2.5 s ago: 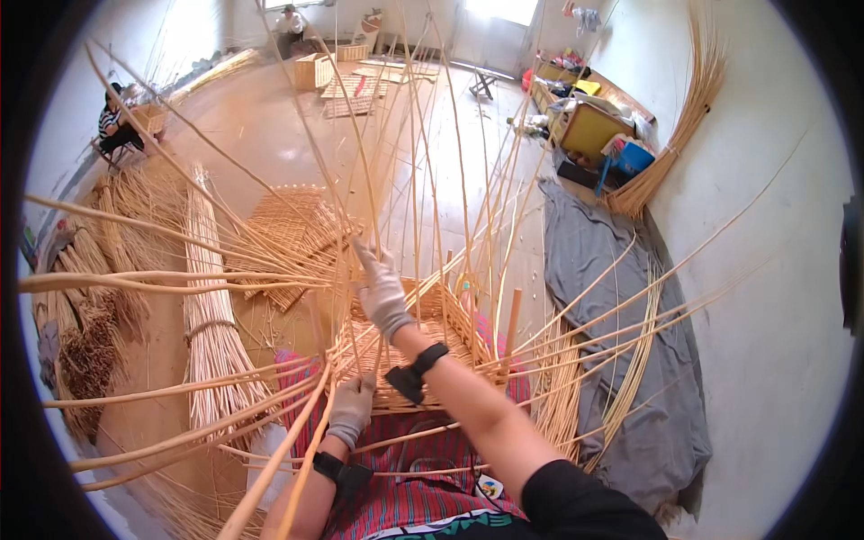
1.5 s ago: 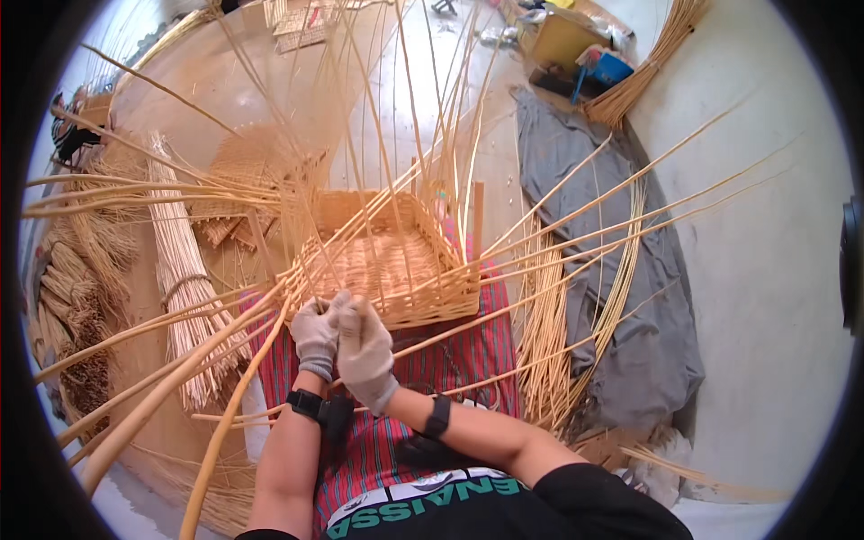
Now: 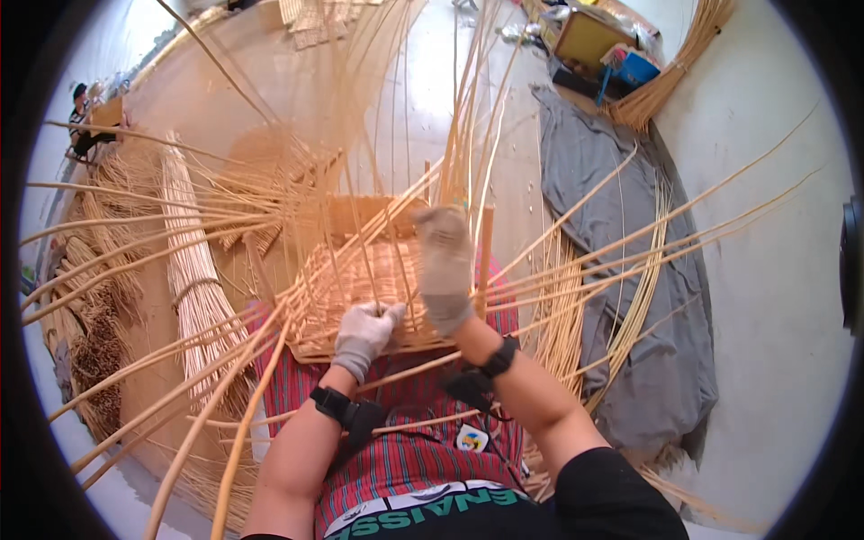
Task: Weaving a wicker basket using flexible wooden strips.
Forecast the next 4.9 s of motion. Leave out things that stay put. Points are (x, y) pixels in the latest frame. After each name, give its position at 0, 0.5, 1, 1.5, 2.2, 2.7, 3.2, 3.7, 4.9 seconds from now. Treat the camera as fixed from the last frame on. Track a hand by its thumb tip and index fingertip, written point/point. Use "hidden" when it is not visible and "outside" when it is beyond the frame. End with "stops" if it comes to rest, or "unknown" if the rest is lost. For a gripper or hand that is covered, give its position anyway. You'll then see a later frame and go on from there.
rectangular wicker basket: (378, 281) (377, 286) (389, 288) (395, 294) (377, 299) (381, 284) (392, 284) (403, 292) (394, 286)
long wicker strip: (648, 227) (632, 233) (657, 233) (643, 249) hidden hidden hidden hidden hidden
left hand: (398, 308)/(393, 319) (403, 297)/(390, 310) (448, 283)/(441, 286) (462, 294)/(444, 279) (433, 397)/(438, 349) (374, 342)/(367, 291) (371, 322)/(368, 279) (399, 350)/(398, 293) (475, 331)/(478, 279)
right hand: (426, 219)/(434, 211) (437, 301)/(435, 290) (540, 261)/(550, 256) (517, 239)/(527, 227) (443, 331)/(445, 267) (383, 327)/(377, 277) (393, 307)/(386, 285) (564, 251)/(564, 232) (527, 315)/(533, 310)

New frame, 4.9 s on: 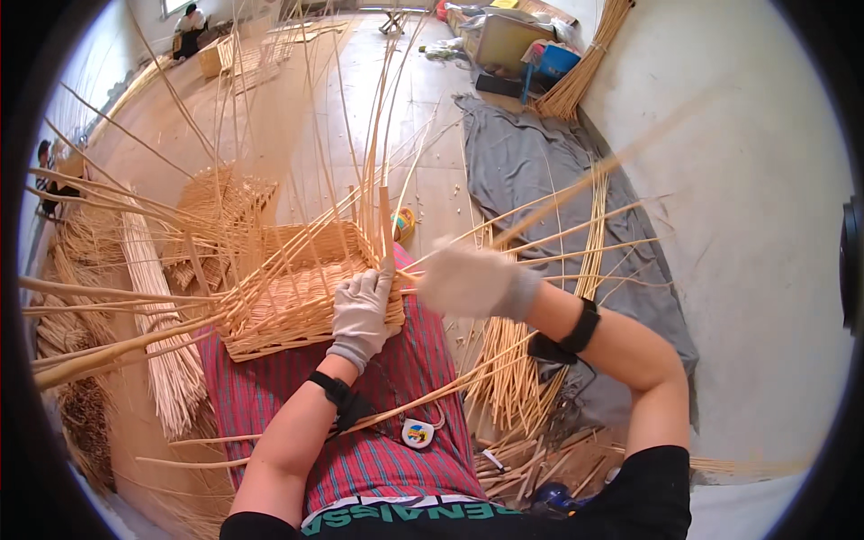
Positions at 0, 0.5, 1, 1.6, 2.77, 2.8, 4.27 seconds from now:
rectangular wicker basket: (308, 290) (321, 287) (337, 284) (322, 289) stops
long wicker strip: (419, 401) (419, 401) (419, 401) (419, 401) (304, 412) (315, 418) (223, 321)
left hand: (397, 324)/(386, 272) (286, 289)/(298, 287) (351, 193)/(339, 180) (323, 341)/(309, 284) (255, 396)/(250, 365) (249, 408)/(245, 382) (201, 390)/(215, 377)
right hand: (425, 293)/(431, 287) (370, 276)/(392, 232) (364, 268)/(390, 249) (377, 247)/(390, 228) (339, 402)/(330, 385) (357, 417)/(355, 403) (240, 377)/(245, 364)

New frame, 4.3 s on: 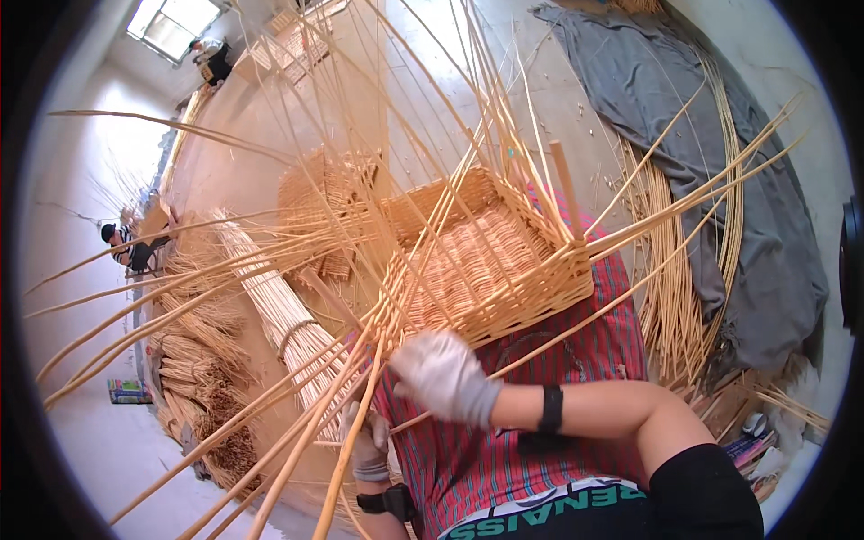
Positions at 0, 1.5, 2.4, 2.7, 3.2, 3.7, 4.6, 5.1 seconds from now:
rectangular wicker basket: (479, 259) (466, 271) (440, 268) (434, 270) (441, 270) (449, 270) (440, 275) (466, 265)
long wicker strip: (378, 364) (476, 496) (544, 265) (523, 247) (548, 257) (566, 264) (586, 241) (642, 199)
left hand: (354, 405)/(367, 384) (396, 366)/(371, 327) (414, 357)/(409, 348) (418, 354)/(412, 351) (405, 344)/(383, 329) (409, 370)/(391, 360) (451, 307)/(454, 316) (443, 280)/(419, 279)
right hand: (402, 393)/(405, 376) (414, 463)/(413, 456) (474, 314)/(481, 303) (450, 312)/(450, 292) (361, 282)/(345, 227) (516, 290)/(504, 295) (470, 248)/(447, 229) (576, 230)/(583, 223)

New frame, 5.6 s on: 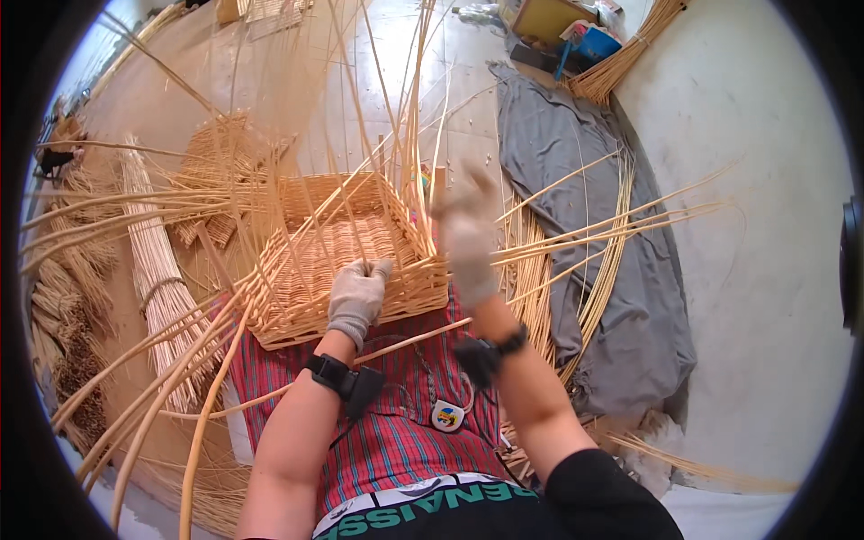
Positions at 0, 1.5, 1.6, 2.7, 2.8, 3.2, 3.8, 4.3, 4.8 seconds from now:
rectangular wicker basket: (344, 256) (359, 248) (358, 249) (337, 253) (337, 252) (340, 257) (345, 254) (365, 265) (350, 261)
long wicker strip: (419, 337) (342, 200) (341, 201) (455, 253) (455, 222) (501, 239) (460, 244) hidden hidden
left hand: (389, 261)/(382, 279) (253, 340)/(245, 337) (251, 341)/(244, 338) (301, 305)/(303, 317) (307, 305)/(305, 316) (302, 294)/(304, 314) (309, 301)/(302, 315) (299, 304)/(298, 309) (280, 296)/(284, 294)
right hand: (439, 211)/(440, 192) (314, 261)/(339, 258) (303, 262)/(329, 259) (390, 273)/(403, 268) (383, 258)/(393, 254) (268, 200)/(254, 171) (401, 275)/(375, 285) (237, 322)/(249, 318) (411, 273)/(401, 277)

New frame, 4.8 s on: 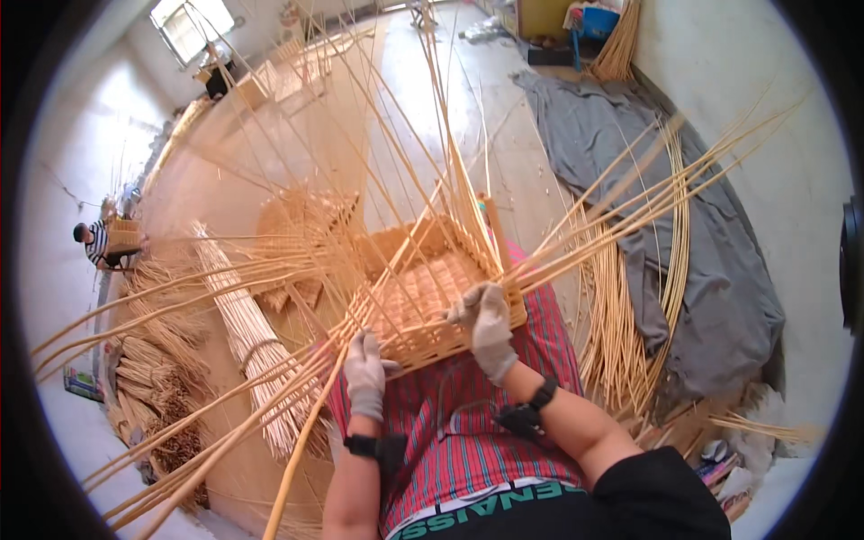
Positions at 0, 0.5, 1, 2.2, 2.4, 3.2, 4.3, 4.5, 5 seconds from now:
rectangular wicker basket: (425, 294) (427, 292) (432, 282) (431, 289) (432, 293) (405, 317) (430, 271) (431, 294) (431, 294)
gray cloth sheet: (661, 229) (661, 229) (661, 229) (661, 229) (661, 229) (661, 229) (685, 243) (688, 249) (686, 253)
left hand: (366, 335)/(371, 334) (439, 302)/(438, 311) (450, 301)/(446, 313) (497, 275)/(490, 275) (471, 312)/(445, 273) (375, 365)/(360, 327) (551, 356)/(548, 346) (524, 381)/(522, 363) (399, 422)/(405, 402)
right hand: (478, 293)/(470, 299) (433, 243)/(431, 219) (527, 236)/(520, 244) (542, 200)/(552, 195) (496, 265)/(484, 243) (596, 367)/(596, 367) (644, 313)/(657, 302) (647, 333)/(661, 319) (621, 359)/(627, 345)

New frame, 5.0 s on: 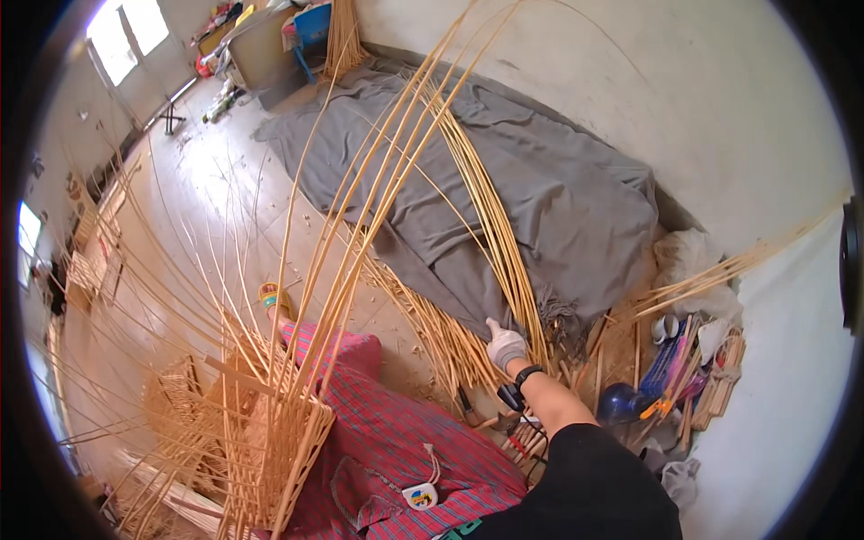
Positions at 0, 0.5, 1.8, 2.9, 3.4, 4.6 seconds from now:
rectangular wicker basket: (270, 445) (270, 445) (270, 445) (270, 445) (270, 445) (246, 443)
gray cloth sheet: (486, 202) (497, 203) (502, 222) (337, 280) stops
long wicker strip: (331, 351) (199, 312) (527, 292) outside outside outside
right hand: (494, 341)/(492, 322) (476, 363)/(468, 345) (472, 412)/(455, 389) outside outside outside

